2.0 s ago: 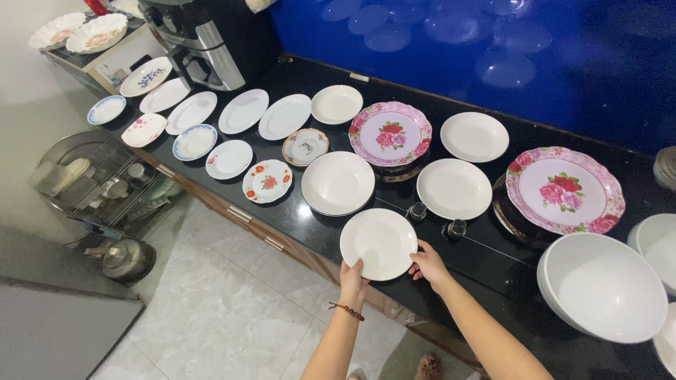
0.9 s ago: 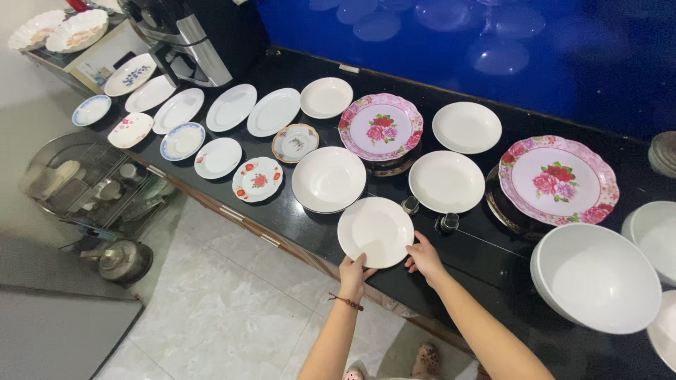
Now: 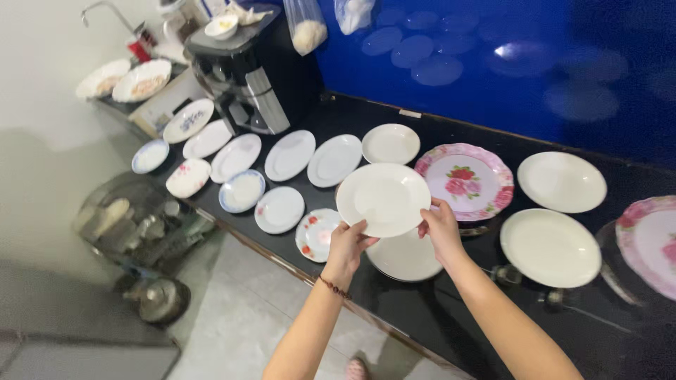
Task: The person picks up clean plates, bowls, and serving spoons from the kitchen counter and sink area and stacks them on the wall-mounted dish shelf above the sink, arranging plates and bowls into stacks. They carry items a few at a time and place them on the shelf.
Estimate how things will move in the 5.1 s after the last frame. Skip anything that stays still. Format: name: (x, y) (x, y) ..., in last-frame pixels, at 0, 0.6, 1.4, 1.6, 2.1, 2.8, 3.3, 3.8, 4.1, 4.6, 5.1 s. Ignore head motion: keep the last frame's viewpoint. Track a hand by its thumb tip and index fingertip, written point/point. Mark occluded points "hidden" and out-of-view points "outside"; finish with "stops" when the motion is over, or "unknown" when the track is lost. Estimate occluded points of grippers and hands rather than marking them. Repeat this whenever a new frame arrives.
small round white plate: (383, 199) (340, 182) (358, 138) (362, 139) (367, 139) (367, 140) (364, 139) (356, 131) (356, 131) (356, 131) hidden
left hand: (363, 222)/(365, 217) (322, 201)/(327, 203) (348, 148)/(353, 150) (352, 150)/(356, 152) (357, 149)/(360, 152) (357, 150)/(360, 151) (361, 150)/(356, 157) (356, 135)/(363, 143) (342, 135)/(359, 143) (429, 281)/(450, 280) outside
right hand: (422, 209)/(422, 201) (379, 198)/(378, 195) (379, 191)/(378, 190) (380, 195)/(377, 195) (377, 186)/(373, 187) (372, 171)/(368, 174) (366, 171)/(361, 173) (374, 169)/(369, 169) (382, 187)/(378, 184) (465, 331)/(462, 317) outside

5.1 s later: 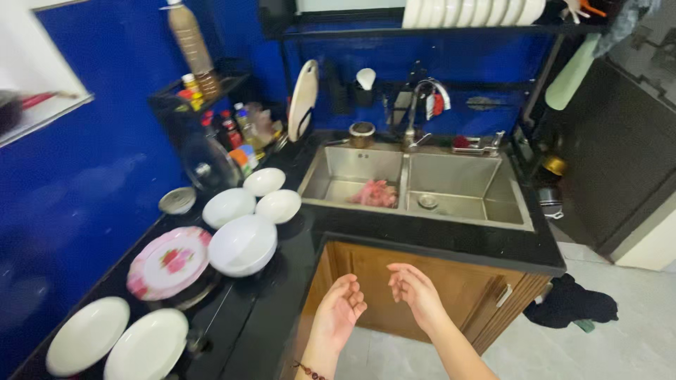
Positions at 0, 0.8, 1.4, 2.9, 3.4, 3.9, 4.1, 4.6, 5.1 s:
pale pink rice paddle: hidden (574, 3) (574, 3) (574, 3) (573, 7) (568, 9) (569, 5) outside outside
left hand: (345, 287)/(351, 279) (386, 167)/(392, 166) (397, 42)/(397, 36) (462, 26)/(463, 10) (553, 65)/(559, 53) (545, 74)/(549, 66) (545, 68)/(549, 59) (557, 54)/(561, 45) (557, 31)/(567, 20)
right hand: (405, 276)/(393, 272) (438, 142)/(434, 137) (421, 30)/outside (562, 6)/outside (570, 28)/(580, 11) (572, 32)/(602, 4) (574, 28)/(601, 2) (590, 8)/outside (590, 6)/outside

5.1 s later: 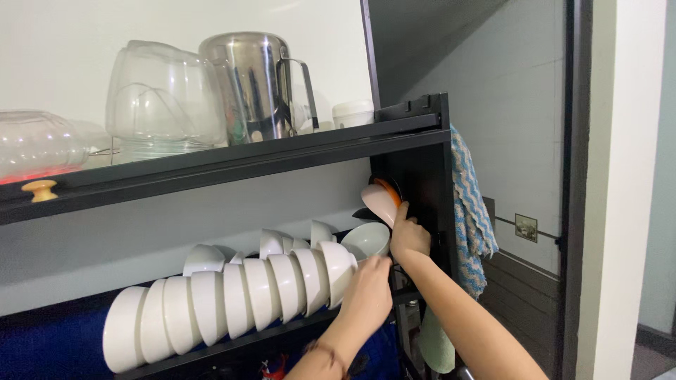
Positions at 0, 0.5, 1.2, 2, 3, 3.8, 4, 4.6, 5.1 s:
black ladle: (364, 214) (366, 207) (370, 202) (377, 202) (370, 203) (331, 257) (317, 370) outside hidden
steel serving spoon: hidden hidden hidden hidden hidden (337, 238) (313, 344) outside outside
dark brown serving spoon: (389, 183) (382, 174) (378, 171) (381, 171) (376, 170) (366, 193) (338, 294) outside outside
orange rice paddle: (389, 190) (386, 185) (385, 182) (388, 182) (385, 182) (379, 208) (341, 302) outside outside
white rice paddle: hidden hidden hidden hidden hidden (352, 230) (359, 339) outside outside
pale pink rice paddle: (377, 201) (373, 195) (372, 192) (376, 193) (372, 192) (377, 236) (376, 321) outside outside
small white bowl: (365, 243) (366, 236) (351, 226) (354, 226) (365, 226) (354, 231) (351, 232) hidden hidden
left hand: (382, 280)/(387, 265) (372, 221)/(366, 226) (353, 214)/(343, 210) (352, 205)/(349, 203) (358, 218)/(356, 215) outside outside outside unknown
right hand: (400, 228)/(410, 201) (398, 227)/(404, 200) (396, 226)/(402, 197) (397, 227)/(406, 196) (391, 230)/(402, 198) (382, 291)/(396, 244) outside outside outside

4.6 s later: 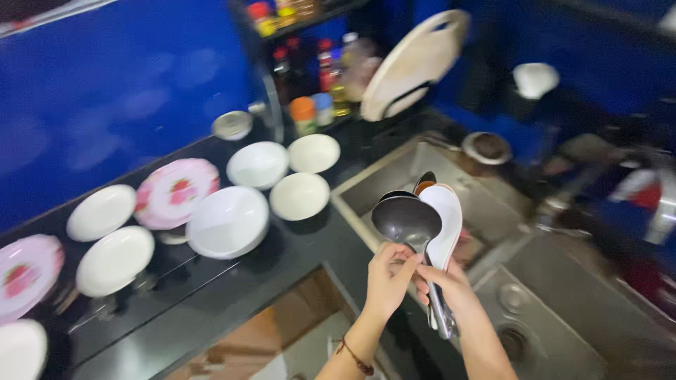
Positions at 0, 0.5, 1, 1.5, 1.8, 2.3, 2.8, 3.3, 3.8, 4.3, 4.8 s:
black ladle: (406, 221) (251, 206) (154, 210) (182, 188) (190, 192) (243, 216) (246, 224) (247, 223) (227, 211) stops
steel serving spoon: (399, 195) (264, 187) (252, 189) (242, 191) (237, 192) (275, 180) (277, 180) (265, 183) (243, 179) (221, 159) (262, 173)
dark brown serving spoon: (426, 178) (293, 173) (199, 178) (223, 168) (253, 171) (274, 168) (295, 165) (277, 160) (259, 155) (289, 160) (320, 152)
orange rice paddle: (425, 188) (292, 180) (199, 184) hidden hidden hidden hidden hidden hidden (288, 170) (318, 162)
white rice paddle: (441, 211) (306, 200) (213, 200) (236, 187) (262, 189) (301, 184) (304, 183) (292, 182) (270, 173) (300, 172) (330, 167)
pale pink rice paddle: (454, 195) (315, 189) (222, 191) hidden hidden hidden hidden hidden (278, 166) hidden hidden
left hand: (417, 259)/(413, 257) (281, 236)/(277, 241) (195, 239)/(193, 242) (207, 219)/(205, 224) (216, 225)/(215, 229) (243, 233)/(243, 235) (247, 235)/(247, 239) (245, 239)/(244, 237) (260, 202)/(262, 211) (228, 184)/(229, 188) (250, 181)/(250, 182)
right hand: (422, 268)/(419, 260) (295, 243)/(295, 240) (204, 238)/(207, 236) (224, 220)/(223, 221) (247, 224)/(248, 221) (284, 212)/(283, 213) (286, 211)/(285, 212) (278, 211)/(277, 212) (264, 201)/(263, 203) (289, 195)/(291, 198) (320, 191)/(319, 191)

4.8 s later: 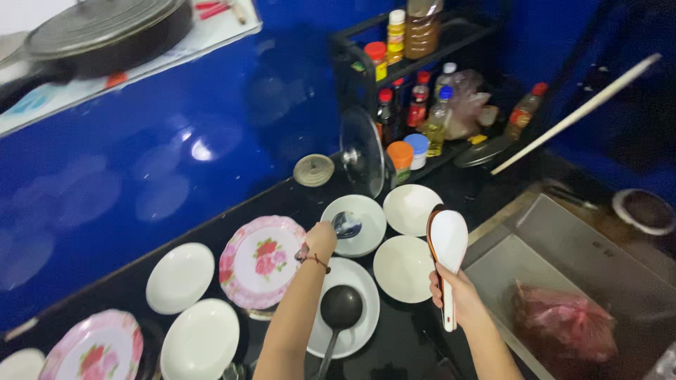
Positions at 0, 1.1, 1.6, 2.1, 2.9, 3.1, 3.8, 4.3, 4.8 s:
dark brown serving spoon: (435, 214) (426, 217) (394, 224) (407, 265) (404, 264) (405, 265) (400, 260) (396, 255) (396, 255)
orange rice paddle: (432, 227) (421, 230) (404, 231) (456, 234) (457, 236) (446, 233) (400, 234) (408, 214) (411, 199)
white rice paddle: (449, 234) (441, 239) (420, 231) (476, 236) (480, 240) (468, 237) (421, 235) (492, 247) (443, 198)
pale pink rice paddle: hidden hidden (435, 224) (492, 231) (497, 234) (486, 231) (436, 234) (507, 246) (460, 189)
left hand: (330, 233)/(329, 232) (399, 242)/(399, 238) (407, 255)/(405, 245) (410, 283)/(416, 285) (412, 283)/(411, 286) (414, 281)/(413, 283) (406, 254)/(412, 251) (410, 226)/(414, 225) (415, 210)/(412, 214)
right hand: (440, 266)/(433, 262) (433, 274)/(419, 267) (413, 266)/(405, 262) (457, 268)/(443, 261) (460, 279)/(441, 268) (452, 274)/(433, 264) (420, 268)/(412, 266) (476, 274)/(467, 276) (441, 231)/(437, 237)

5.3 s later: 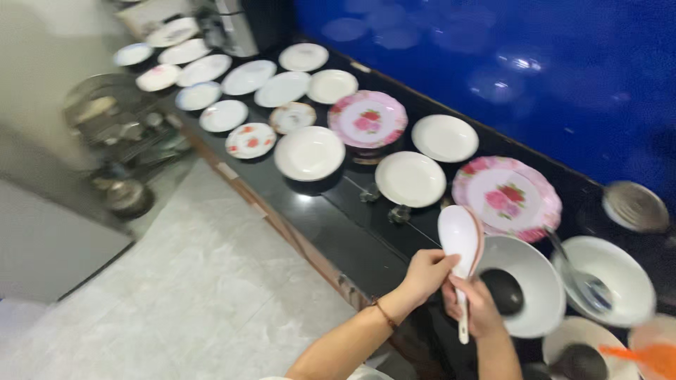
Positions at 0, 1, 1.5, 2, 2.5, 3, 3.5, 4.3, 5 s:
white rice paddle: (458, 232) (321, 169) (326, 169) (323, 164) (323, 164) (323, 164) hidden hidden hidden
pale pink rice paddle: (477, 232) (391, 219) (385, 215) (398, 193) (377, 138) (373, 139) hidden hidden hidden
left hand: (457, 260)/(459, 270) (309, 180)/(312, 175) (320, 190)/(319, 166) (330, 197)/(321, 173) (320, 198)/(315, 181) (323, 189)/(323, 175) (394, 271)/(406, 264) outside unknown
right hand: (457, 278)/(451, 286) (371, 242)/(365, 243) (368, 238)/(363, 239) (386, 220)/(407, 209) (382, 157)/(393, 138) (384, 161)/(396, 151) (446, 297)/(463, 295) unknown

